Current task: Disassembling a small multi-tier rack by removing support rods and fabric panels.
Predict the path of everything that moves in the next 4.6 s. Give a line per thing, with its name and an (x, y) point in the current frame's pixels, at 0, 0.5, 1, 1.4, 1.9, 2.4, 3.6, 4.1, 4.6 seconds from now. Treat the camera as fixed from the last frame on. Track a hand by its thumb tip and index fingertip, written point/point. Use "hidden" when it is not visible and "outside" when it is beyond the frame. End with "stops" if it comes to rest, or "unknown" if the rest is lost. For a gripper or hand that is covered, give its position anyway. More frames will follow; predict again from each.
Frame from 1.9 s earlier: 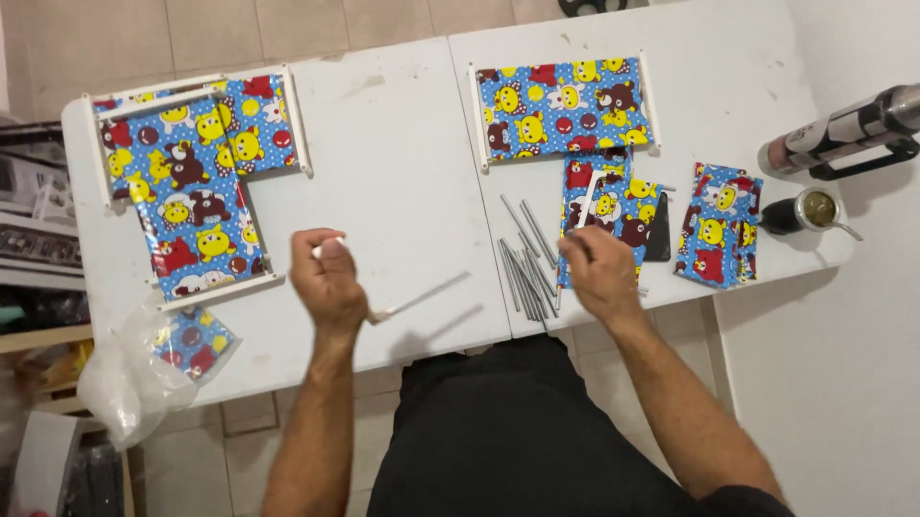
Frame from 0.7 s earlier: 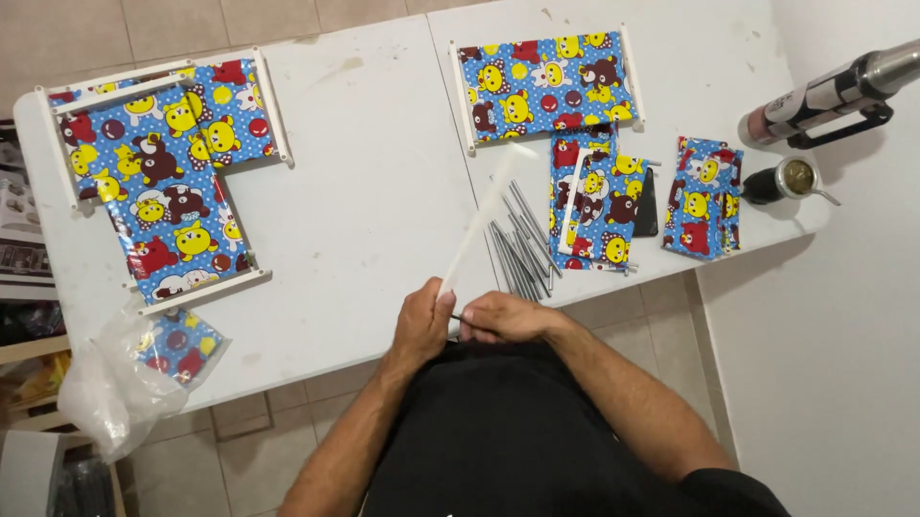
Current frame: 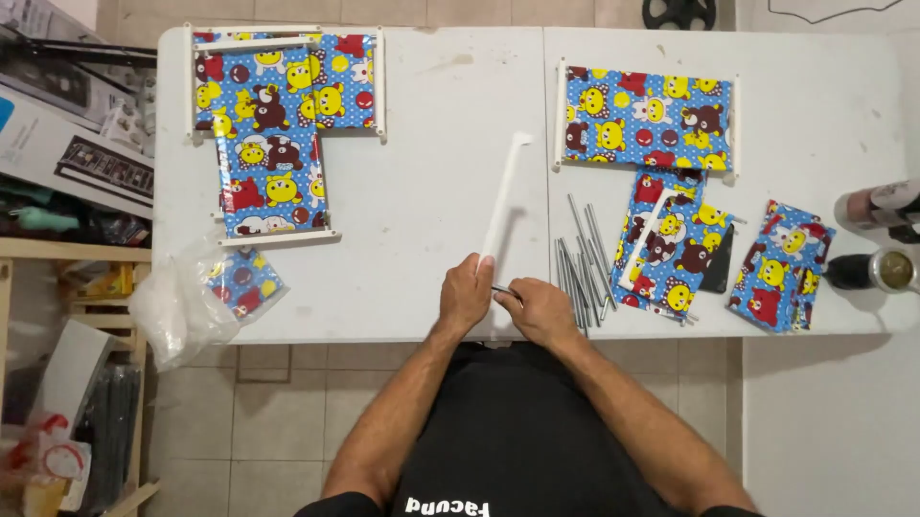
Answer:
white plastic side bracket: (502, 211) (446, 228) (437, 235) (439, 125) (419, 98) stops
white plastic side bracket: (644, 237) (644, 237) (644, 237) (644, 237) (644, 237) (659, 239) (554, 243) (647, 269) (566, 265)
short metal rod: (505, 292) (533, 283) (607, 273) hidden hidden hidden hidden hidden hidden
short metal rod: hidden hidden hidden hidden hidden (738, 198) (639, 185) (701, 267) (601, 274)
short metal rod: hidden hidden hidden hidden hidden (696, 313) (637, 322) (682, 307) (581, 304)
small cartoon-print fabric panel: (678, 256) (678, 256) (678, 256) (678, 256) (678, 256) (691, 250) (790, 267) (778, 269) (778, 269)
left hand: (490, 262)/(484, 282) (459, 255)/(466, 275) (439, 277)/(440, 290) (441, 170)/(437, 173) (440, 262)/(435, 265) (564, 295)/(560, 293) (591, 241)/(597, 265) (694, 262)/(675, 252) (605, 266)/(594, 260)
right hand: (498, 296)/(522, 309) (530, 290)/(546, 299) (600, 294)/(614, 277) (628, 399)/(634, 390) (673, 334)/(674, 329) (700, 250)/(698, 248) (801, 274)/(818, 276) (709, 263)/(704, 281) (601, 275)/(607, 289)

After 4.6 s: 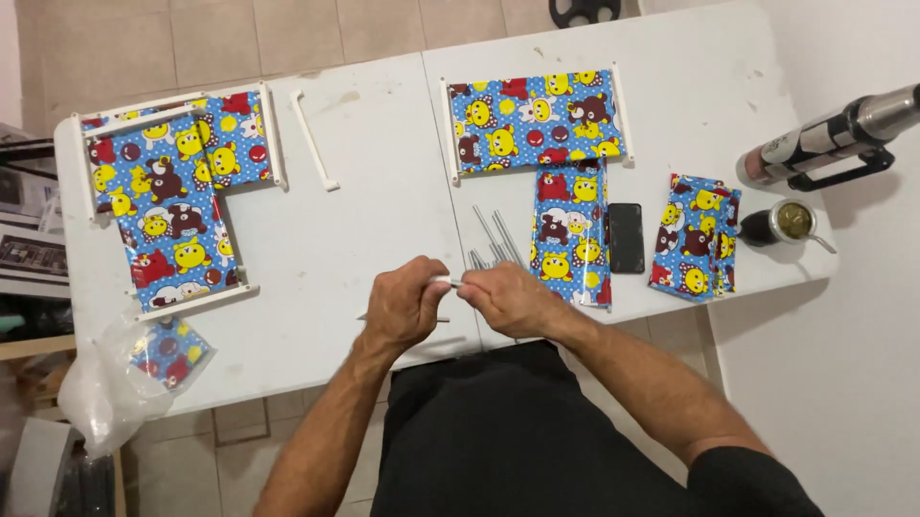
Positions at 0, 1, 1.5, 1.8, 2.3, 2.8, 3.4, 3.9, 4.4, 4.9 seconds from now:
white plastic side bracket: (436, 281) (309, 323) (277, 337) (348, 332) (382, 227) (413, 274) (392, 325) (362, 257) (347, 283) (352, 291)
short metal rod: (459, 286) (448, 244) (517, 296) (492, 269) hidden hidden hidden hidden hidden hidden
short metal rod: (438, 320) (382, 365) (362, 377) (411, 378) (373, 322) (386, 337) (401, 355) (398, 329) (425, 310) (522, 283)
left hand: (450, 280)/(451, 274) (271, 233)/(295, 246) (230, 255)/(251, 260) (344, 306)/(359, 315) (356, 274)/(371, 286) (367, 325)/(354, 325) (385, 339)/(374, 331) (376, 305)/(364, 305) (358, 296)/(350, 306) (357, 321)/(357, 335)
right hand: (458, 287)/(474, 298) (439, 258)/(467, 271) (513, 308)/(519, 296) (486, 290)/(492, 278) (380, 325)/(394, 336) (371, 344)/(394, 368) (401, 342)/(414, 376) (405, 336)/(420, 330) (429, 314)/(448, 325) (510, 295)/(523, 285)

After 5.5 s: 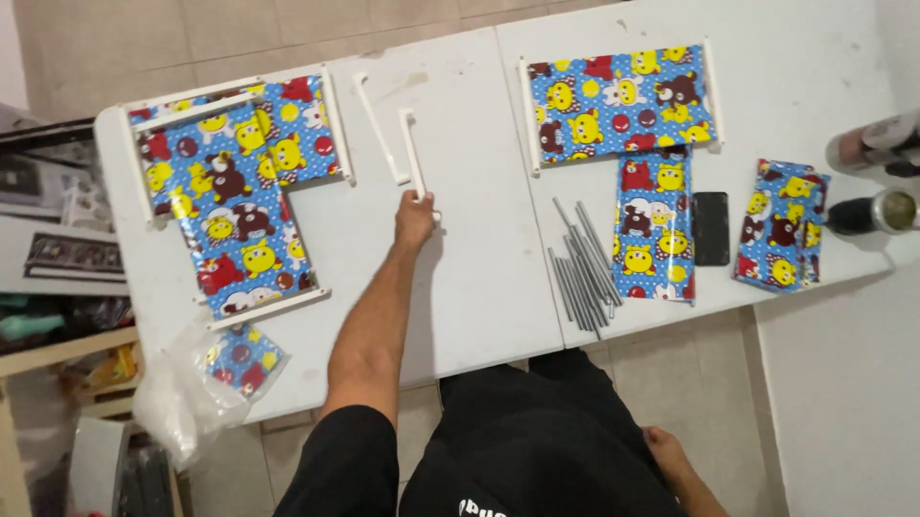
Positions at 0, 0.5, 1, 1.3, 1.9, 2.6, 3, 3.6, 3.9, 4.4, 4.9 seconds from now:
white plastic side bracket: (415, 167) (398, 130) stops
white plastic side bracket: (714, 93) (714, 93) (714, 93) (710, 62) (733, 278) (600, 406) (592, 439) (672, 461) (675, 457) (638, 463) (646, 447)
white plastic side bracket: (529, 116) (529, 116) (529, 116) (504, 126) (466, 260) (421, 241) (306, 513) outside (457, 495) (469, 433) (417, 468)
long cartoon-print fabric panel: (621, 102) (621, 102) (612, 107) (607, 96) (593, 302) (508, 317) (419, 483) (517, 489) (539, 474) (578, 498) (562, 486)
left hand: (427, 196)/(423, 201) (462, 298)/(460, 305) (477, 415)/(472, 419) (490, 413)/(487, 413) (534, 312)/(499, 283) (597, 503)/(623, 477) (583, 465)/(573, 453) (638, 458)/(624, 444) (645, 451)/(624, 445) (653, 376)/(631, 388) (632, 354)/(615, 379)
right hand: (635, 437)/(630, 437) (649, 341)/(646, 339) (621, 145)/(615, 154) (623, 117)/(626, 121) (644, 266)/(631, 257) (580, 459)/(597, 391) (586, 499)/(590, 454) (683, 496)/(665, 473) (717, 503)/(677, 450) (645, 418)/(663, 392) (641, 367)/(648, 359)

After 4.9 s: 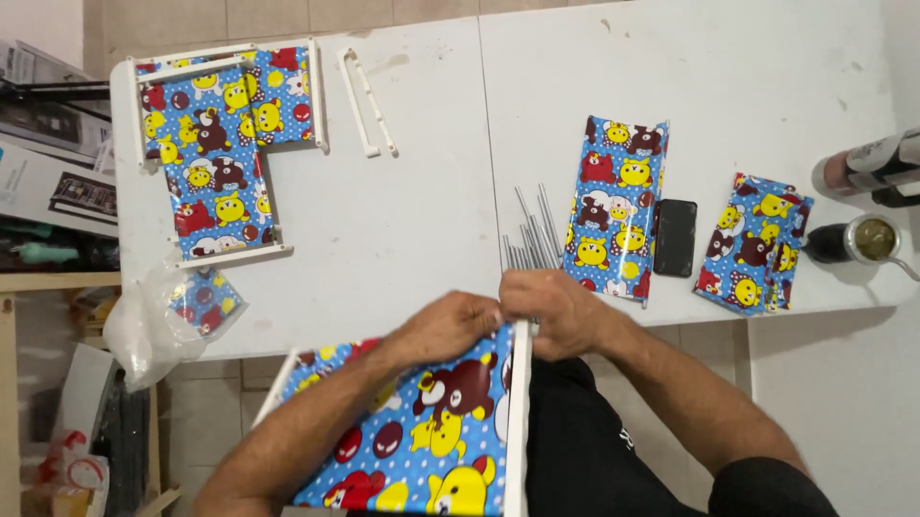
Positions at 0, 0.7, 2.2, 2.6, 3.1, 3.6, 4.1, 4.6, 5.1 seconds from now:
white plastic side bracket: (517, 416) (526, 332) (496, 267) (548, 347) (544, 342) (545, 343) (547, 344) (530, 289) (461, 215)
white plastic side bracket: (276, 391) (172, 356) (262, 287) (172, 335) (124, 352) (128, 364) (131, 360) (182, 362) (313, 375)
long cartoon-print fabric panel: (410, 431) (363, 349) (439, 308) (382, 363) (371, 371) (372, 374) (375, 373) (387, 355) (390, 289)
left hand: (502, 315)/(486, 339) (476, 302)/(466, 306) (469, 279)/(463, 269) (498, 304)/(480, 292) (495, 296)/(483, 290) (493, 301)/(479, 298) (495, 305)/(480, 300) (480, 286)/(467, 286) (413, 169)/(412, 145)
right hand: (508, 328)/(516, 321) (480, 318)/(510, 300) (480, 273)/(478, 257) (494, 316)/(517, 302) (488, 311)/(529, 291) (486, 317)/(522, 295) (490, 321)/(525, 296) (513, 313)/(505, 247) (489, 315)/(479, 306)

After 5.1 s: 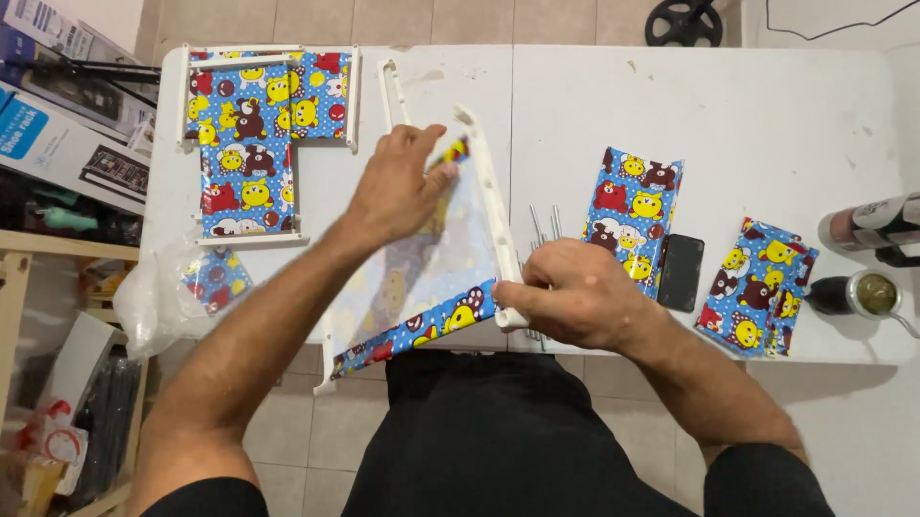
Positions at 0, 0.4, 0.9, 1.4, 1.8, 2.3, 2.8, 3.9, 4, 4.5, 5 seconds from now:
white plastic side bracket: (492, 213) (526, 260) (539, 319) (542, 315) (536, 324) (493, 190) (520, 278) (540, 403) (542, 394) (622, 278) (487, 191)
white plastic side bracket: (328, 352) (317, 313) (227, 345) (219, 343) (227, 342) (343, 312) (263, 278) (201, 332) (205, 334) (179, 339) (244, 338)
long cartoon-print fabric panel: (417, 273) (349, 311) (498, 358) (502, 355) (441, 325) (415, 254) (353, 275) (302, 327) (302, 325) (417, 315) (354, 257)
left hand: (452, 166)/(452, 146) (511, 287)/(499, 276) (516, 328)/(500, 317) (520, 332)/(505, 323) (484, 258)/(461, 259) (491, 266)/(466, 243) (477, 264)/(495, 243) (516, 382)/(489, 372) (513, 380)/(487, 371) (423, 334)/(394, 330) (325, 371)/(320, 378)
right hand: (509, 307)/(500, 297) (501, 294)/(521, 252) (531, 326)/(531, 320) (537, 327)/(536, 326) (577, 300)/(594, 175) (524, 261)/(523, 229) (519, 270)/(508, 241) (531, 385)/(532, 385) (531, 389)/(529, 385) (617, 250)/(629, 264) (523, 211)/(527, 215)

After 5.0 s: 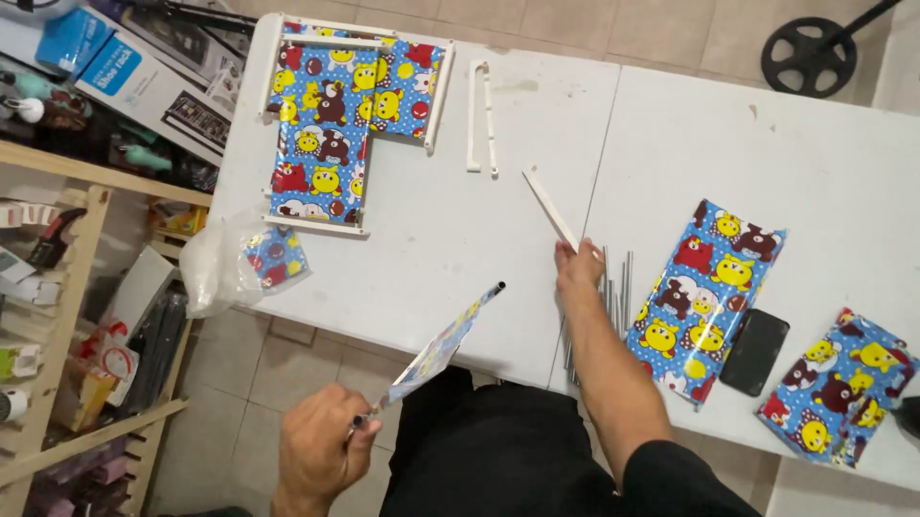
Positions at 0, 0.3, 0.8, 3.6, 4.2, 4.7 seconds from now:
white plastic side bracket: (553, 211) (494, 111) stops
white plastic side bracket: (295, 380) (325, 381) (373, 383) (344, 304) (391, 288) (373, 292)
long cartoon-print fabric panel: (436, 352) (427, 347) (529, 398) outside stops
long cartoon-print fabric panel: (704, 302) (704, 302) (704, 302) (709, 297) (771, 313) (709, 305)
long metal rod: hidden hidden hidden (462, 259) (482, 231) (459, 253)
long metal rod: hidden hidden hidden (502, 380) (487, 326) (489, 349)
left hand: (374, 425)/(365, 422) (392, 423)/(384, 409) (504, 430)/(510, 391) (376, 321)/(386, 343) (389, 258)/(400, 263) (600, 252)/(618, 206)
right hand: (587, 239)/(590, 243) (536, 190)/(534, 192) (556, 398)/(535, 376) (746, 285)/(738, 286) (767, 316)/(766, 302) (761, 306)/(777, 289)

